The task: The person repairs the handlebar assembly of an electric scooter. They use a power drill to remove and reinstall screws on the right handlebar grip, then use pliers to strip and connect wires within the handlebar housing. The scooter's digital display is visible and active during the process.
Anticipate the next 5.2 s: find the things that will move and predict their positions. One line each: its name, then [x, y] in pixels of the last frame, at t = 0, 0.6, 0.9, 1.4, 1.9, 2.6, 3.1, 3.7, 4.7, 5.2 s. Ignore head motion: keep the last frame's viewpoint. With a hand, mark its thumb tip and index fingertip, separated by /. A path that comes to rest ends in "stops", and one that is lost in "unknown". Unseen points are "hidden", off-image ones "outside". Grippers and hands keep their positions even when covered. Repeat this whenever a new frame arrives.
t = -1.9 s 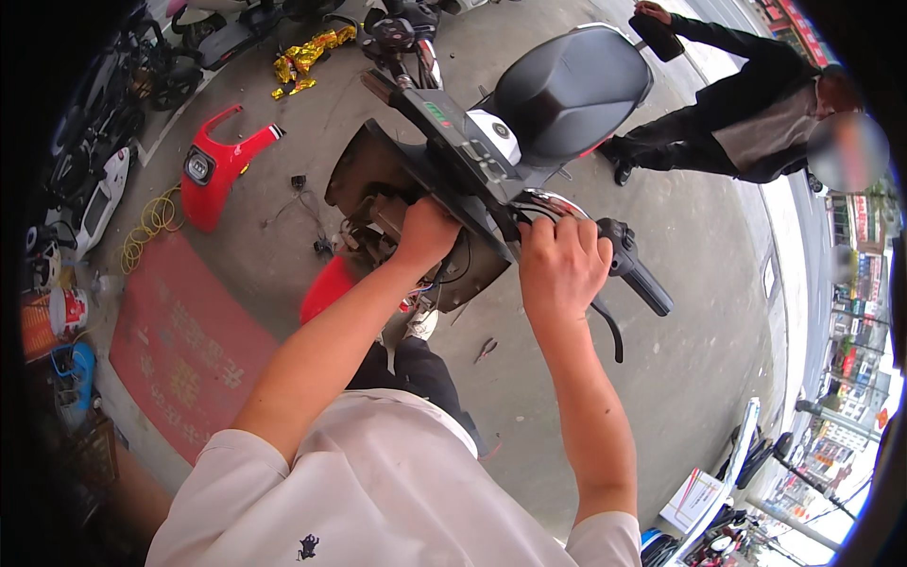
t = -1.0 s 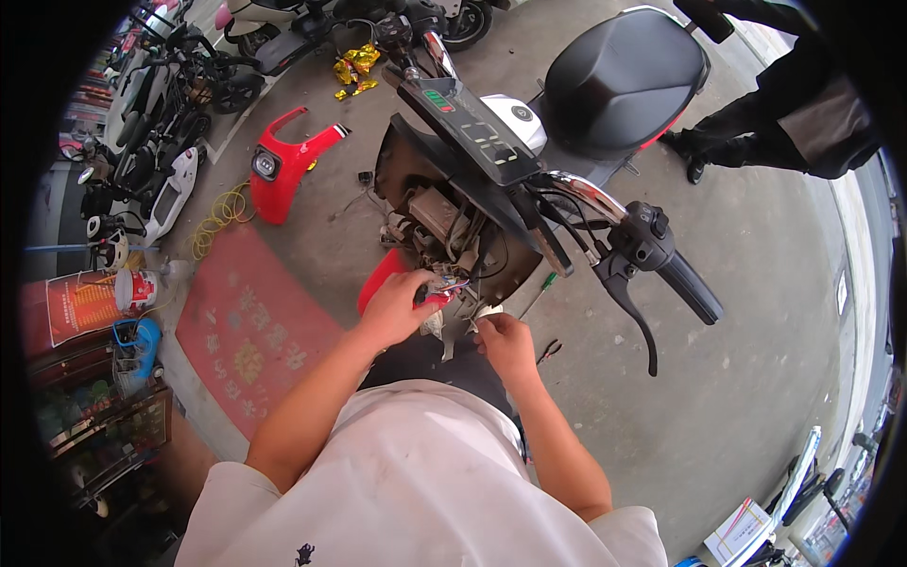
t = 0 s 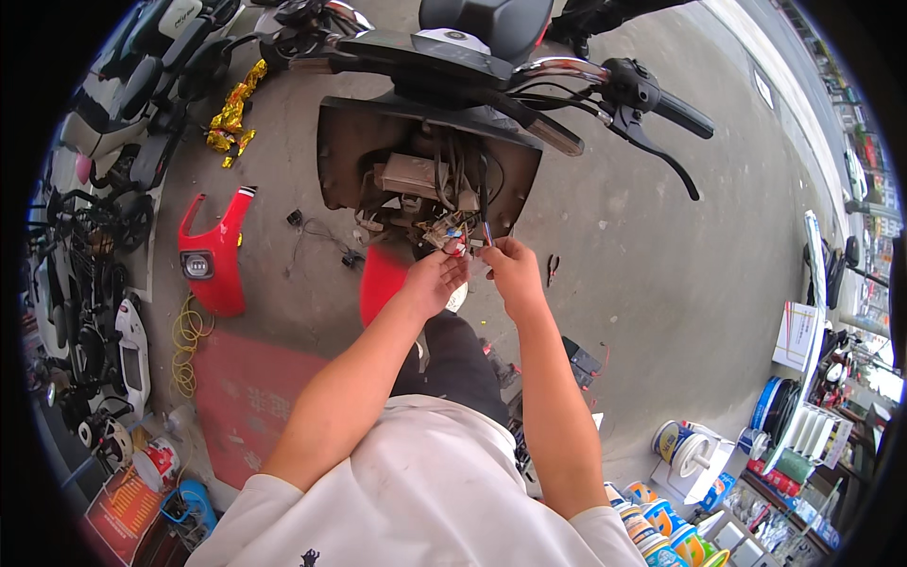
wire bundle with plastic connectors: [462, 244] [436, 253] [423, 247] [430, 250] [439, 247] [434, 251] [438, 250] [441, 251] stops
left hand: [450, 245]/[460, 251] [414, 245]/[415, 258] [412, 242]/[413, 255] [423, 233]/[430, 246] [424, 238]/[432, 250] [434, 243]/[436, 256] [438, 243]/[443, 255] [433, 252]/[439, 251] stops
right hand: [484, 250]/[483, 252] [448, 245]/[448, 252] [436, 241]/[447, 248] [436, 251]/[440, 252] [447, 259]/[452, 254] [434, 268]/[437, 258] [436, 269]/[442, 259] [436, 268]/[446, 269] [439, 273]/[451, 273] [438, 272]/[451, 282]

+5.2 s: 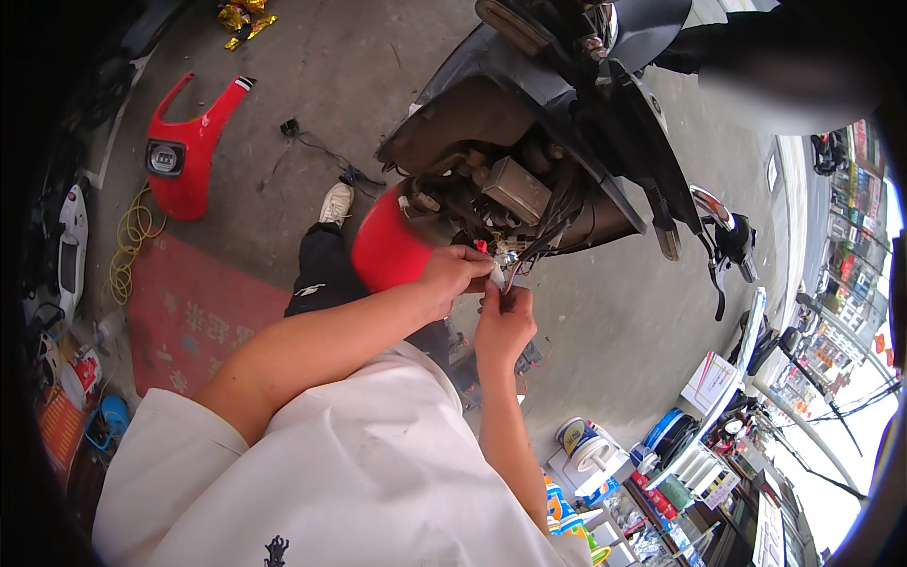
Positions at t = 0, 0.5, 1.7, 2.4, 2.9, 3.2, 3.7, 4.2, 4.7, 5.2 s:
wire bundle with plastic connectors: [502, 271] [498, 268] [490, 263] [488, 260] [478, 253] [490, 251] [503, 261] [503, 262] [509, 276] [492, 265]
left hand: [489, 262]/[489, 262] [482, 262]/[488, 260] [477, 257]/[483, 255] [471, 264]/[473, 257] [470, 242]/[470, 243] [462, 241]/[460, 220] [475, 265]/[501, 249] [483, 259]/[498, 244] [484, 267]/[496, 255] [475, 252]/[479, 239]
right hand: [492, 285]/[500, 297] [486, 281]/[495, 289] [470, 283]/[481, 271] [471, 277]/[484, 268] [508, 279]/[499, 280] [527, 262]/[524, 264] [523, 261]/[513, 266] [518, 270]/[503, 267] [531, 295]/[520, 291] [510, 288]/[509, 268]

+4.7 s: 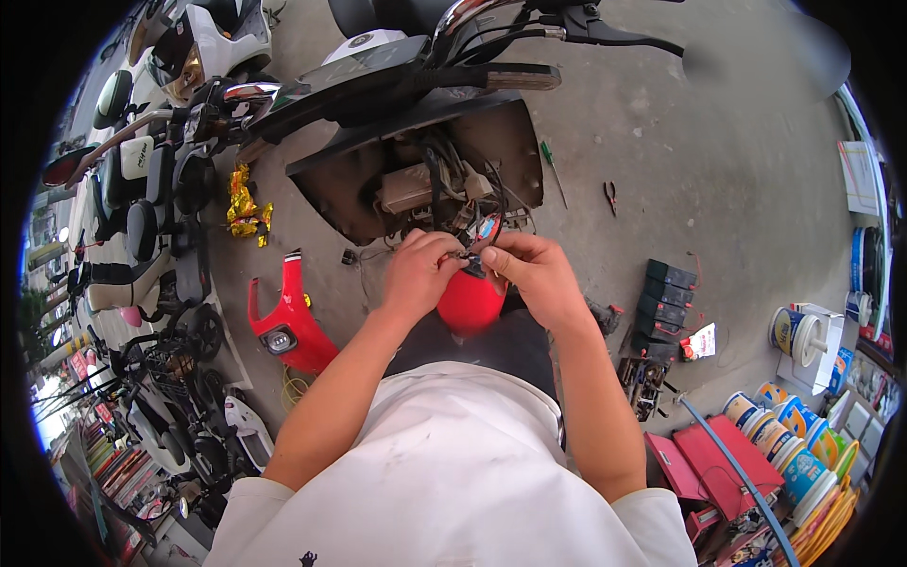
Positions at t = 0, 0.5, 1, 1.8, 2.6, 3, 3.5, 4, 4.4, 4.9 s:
right hand: [488, 253]/[482, 257] [488, 259]/[478, 243] [484, 262]/[481, 251] [478, 240]/[479, 238] [476, 242]/[482, 240] [479, 245]/[482, 244] [488, 244]/[489, 241] [494, 250]/[495, 251] [478, 239]/[476, 238] [477, 232]/[480, 226]

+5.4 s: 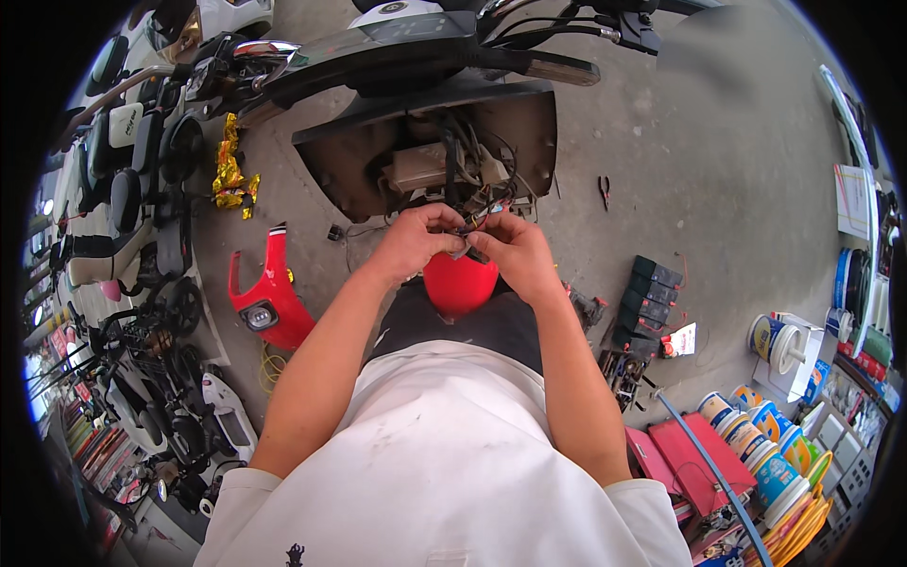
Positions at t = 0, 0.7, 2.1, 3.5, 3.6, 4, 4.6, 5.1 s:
wire bundle with plastic connectors: [469, 237] [472, 237] [477, 237] [485, 230] [486, 229] [487, 227] [502, 218] [481, 214]
left hand: [460, 246]/[463, 231] [463, 242]/[466, 227] [469, 241]/[472, 224] [470, 241]/[469, 221] [469, 241]/[472, 220] [472, 239]/[474, 222] [492, 228]/[488, 214] [456, 194]/[453, 176]
right hand: [473, 236]/[474, 232] [479, 233]/[479, 230] [486, 231]/[484, 227] [494, 232]/[495, 239] [494, 231]/[494, 238] [493, 231]/[494, 235] [514, 184]/[519, 179] [470, 158]/[488, 153]

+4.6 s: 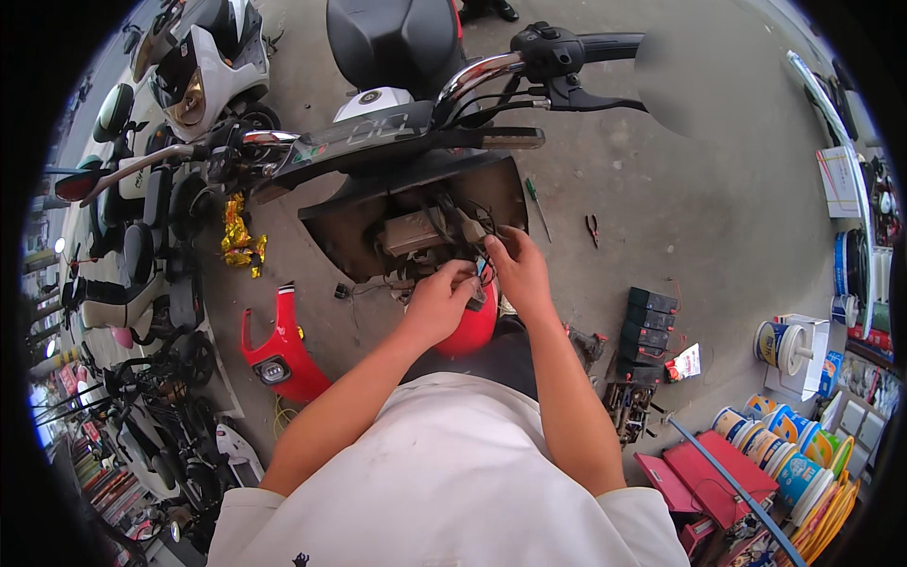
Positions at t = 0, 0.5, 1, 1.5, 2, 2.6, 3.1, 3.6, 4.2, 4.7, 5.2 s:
wire bundle with plastic connectors: [480, 272] [457, 273] [467, 278] [458, 276] [474, 266] [469, 253] stops
left hand: [473, 282]/[470, 269] [439, 255]/[436, 239] [441, 213]/[433, 214] [435, 195]/[424, 191] [418, 187]/[427, 184] [463, 102]/[499, 91] [436, 113]/[466, 102] [464, 119]/[480, 141] [479, 106]/[487, 143] [432, 107]/[466, 114] [490, 120]/[455, 146]
right hand: [488, 241]/[494, 235] [448, 222]/[464, 216] [469, 221]/[476, 203] [478, 246]/[491, 208] [508, 233]/[498, 211] [607, 162]/[601, 165] [554, 142]/[549, 144] [501, 155]/[499, 157] [452, 184]/[452, 179] [469, 128]/[481, 148] [476, 111]/[479, 126]

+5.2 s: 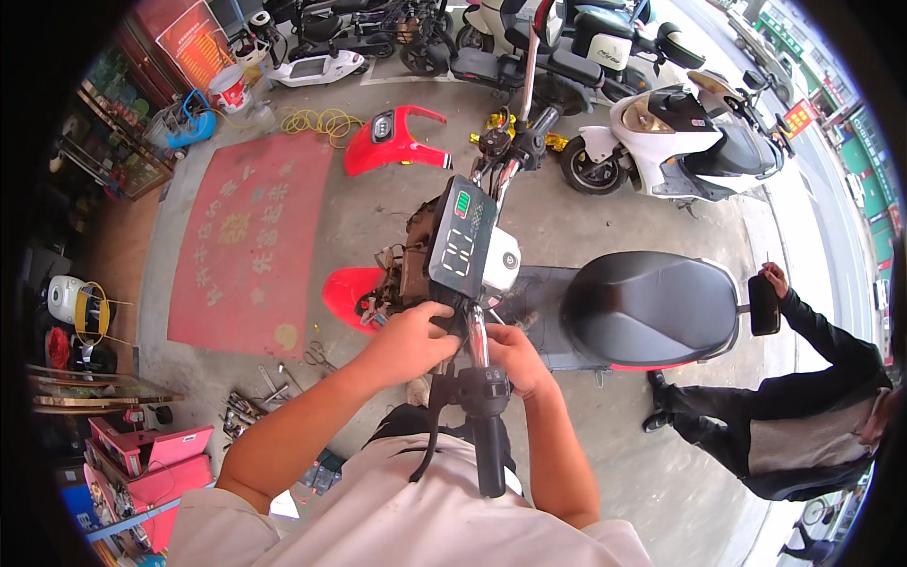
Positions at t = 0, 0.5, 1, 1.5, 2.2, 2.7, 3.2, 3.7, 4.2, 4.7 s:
left hand: [451, 342]/[447, 315] [453, 338]/[444, 311] [452, 330]/[439, 312] [431, 299]/[430, 292] [452, 314]/[444, 290] [450, 319]/[449, 307] [446, 304]/[444, 305] [457, 315]/[456, 308] [464, 299]/[457, 284] [452, 299]/[438, 276]
right hand: [472, 339]/[463, 339] [463, 336]/[458, 330] [461, 327]/[449, 326] [469, 329]/[457, 325] [468, 326]/[453, 319] [468, 320]/[456, 320] [467, 333]/[466, 335] [472, 307]/[468, 297] [467, 301]/[456, 304] [466, 301]/[452, 306]

